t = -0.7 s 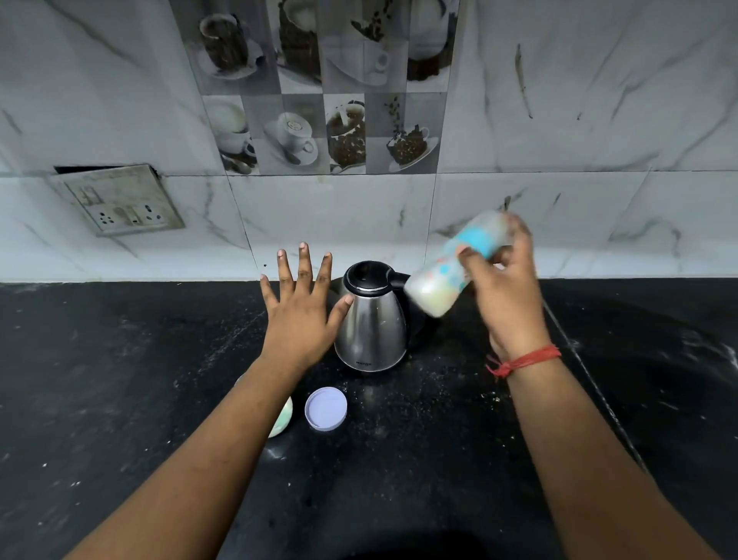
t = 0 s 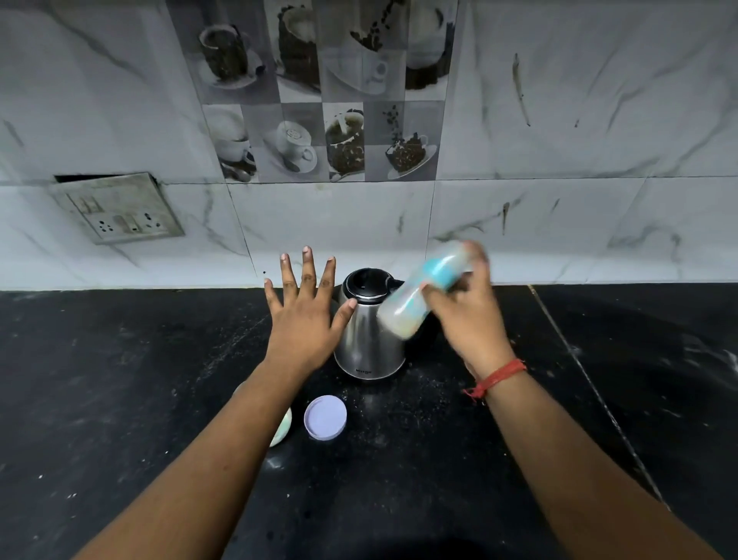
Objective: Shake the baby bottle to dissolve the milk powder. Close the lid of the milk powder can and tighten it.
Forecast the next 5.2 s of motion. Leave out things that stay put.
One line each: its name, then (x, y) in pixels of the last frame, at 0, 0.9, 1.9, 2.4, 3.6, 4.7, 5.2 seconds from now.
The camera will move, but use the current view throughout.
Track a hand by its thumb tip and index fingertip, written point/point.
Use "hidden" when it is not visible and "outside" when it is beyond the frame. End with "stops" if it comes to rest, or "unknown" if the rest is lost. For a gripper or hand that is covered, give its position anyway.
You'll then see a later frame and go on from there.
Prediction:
baby bottle with blue collar: (424, 290) (413, 296) (471, 278) (455, 283) (404, 391) (398, 401) (398, 401)
clear milk powder jar: (279, 425) (279, 425) (279, 425) (279, 425) (279, 425) (279, 425) (252, 410)
left hand: (352, 298)/(328, 258) (356, 293)/(332, 251) (355, 293)/(331, 251) (355, 294)/(330, 251) (360, 395)/(341, 352) (276, 381)/(248, 339) (272, 429)/(233, 378)
right hand: (422, 288)/(457, 237) (419, 288)/(446, 240) (466, 274)/(507, 251) (464, 274)/(500, 243) (401, 404)/(412, 366) (308, 427)/(313, 384) (308, 435)/(311, 395)

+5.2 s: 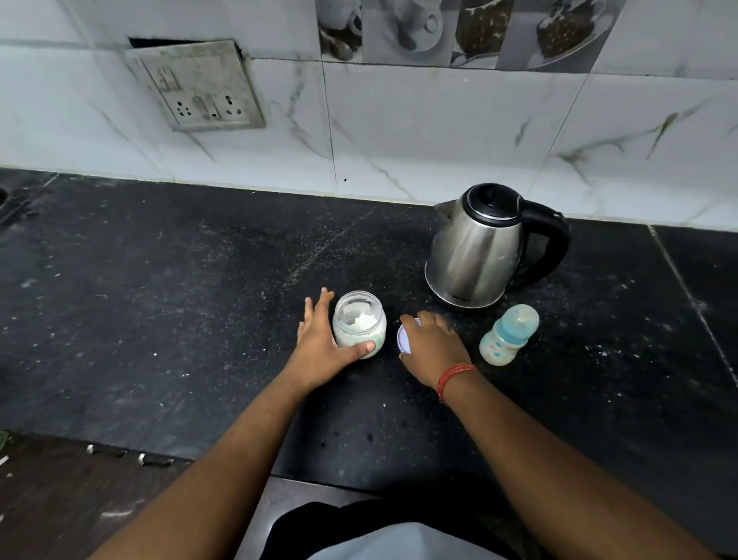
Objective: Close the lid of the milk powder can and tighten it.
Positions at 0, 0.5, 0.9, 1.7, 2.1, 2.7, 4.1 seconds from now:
clear milk powder jar: (359, 324) (364, 319) (408, 303) (476, 301) (474, 298) (447, 289) (410, 342)
lavender round jar lid: (413, 337) (424, 322) (469, 283) (495, 285) (494, 281) (468, 271) (411, 315)
left hand: (372, 345)/(329, 290) (380, 346)/(351, 300) (422, 331)/(390, 280) (475, 329)/(459, 256) (478, 330)/(459, 251) (450, 323)/(428, 250) (417, 353)/(381, 300)
right hand: (400, 354)/(403, 317) (403, 331)/(416, 297) (443, 282)/(472, 272) (465, 309)/(457, 246) (461, 317)/(449, 247) (461, 297)/(467, 259) (428, 339)/(441, 297)

